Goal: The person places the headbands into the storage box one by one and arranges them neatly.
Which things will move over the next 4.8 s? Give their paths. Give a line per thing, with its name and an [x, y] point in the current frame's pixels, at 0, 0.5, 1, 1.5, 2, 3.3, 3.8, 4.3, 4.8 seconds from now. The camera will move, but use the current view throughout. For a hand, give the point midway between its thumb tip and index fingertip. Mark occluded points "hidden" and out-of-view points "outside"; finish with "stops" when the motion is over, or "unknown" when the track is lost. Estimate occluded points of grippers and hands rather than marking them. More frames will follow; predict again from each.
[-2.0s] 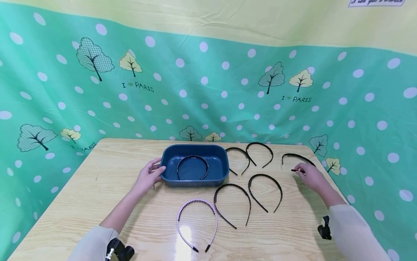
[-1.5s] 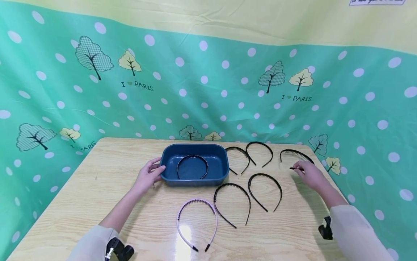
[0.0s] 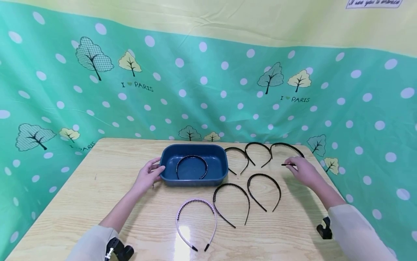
black toothed headband: [288, 146] [285, 145] [282, 144] [274, 142] [267, 140] [254, 137] [248, 136] [241, 136] [238, 137]
right hand: [285, 167] [282, 166] [280, 166] [273, 164] [266, 163] [254, 160] [249, 160] [242, 161] [239, 163]

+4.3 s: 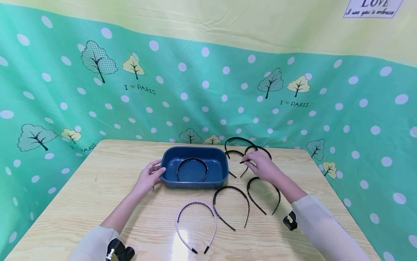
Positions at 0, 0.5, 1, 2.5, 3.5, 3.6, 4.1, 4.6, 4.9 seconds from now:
black toothed headband: [242, 139] [238, 140] [235, 141] [223, 142] [212, 146] [211, 146] [202, 148] [198, 150] [196, 151]
right hand: [242, 164] [239, 165] [236, 166] [224, 169] [213, 174] [212, 174] [205, 177] [201, 178] [198, 179]

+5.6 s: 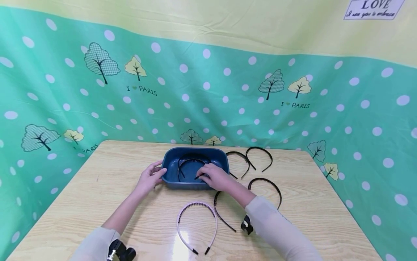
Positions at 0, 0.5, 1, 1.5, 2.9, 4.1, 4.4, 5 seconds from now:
right hand: [195, 180] [195, 181] [196, 180] [196, 180] [204, 167] [256, 158] [261, 163] [264, 168]

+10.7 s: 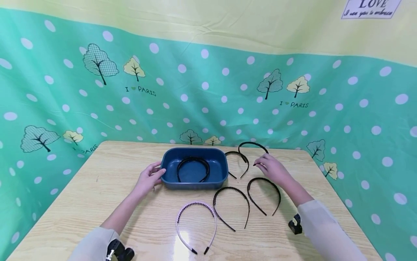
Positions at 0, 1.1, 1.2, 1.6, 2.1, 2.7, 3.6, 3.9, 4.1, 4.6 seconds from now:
thin black headband: [253, 143] [244, 142] [243, 142] [240, 142] [237, 143] [232, 143] [223, 143] [220, 142] [218, 142] [214, 143]
right hand: [254, 166] [246, 166] [245, 166] [243, 166] [239, 168] [234, 167] [225, 168] [222, 168] [221, 169] [216, 169]

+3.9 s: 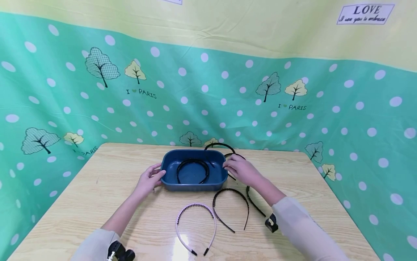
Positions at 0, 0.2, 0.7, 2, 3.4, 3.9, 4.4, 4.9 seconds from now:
thin black headband: [220, 144] [218, 143] [214, 145] [199, 151] [193, 156] stops
right hand: [222, 169] [220, 170] [216, 170] [203, 176] [194, 180] stops

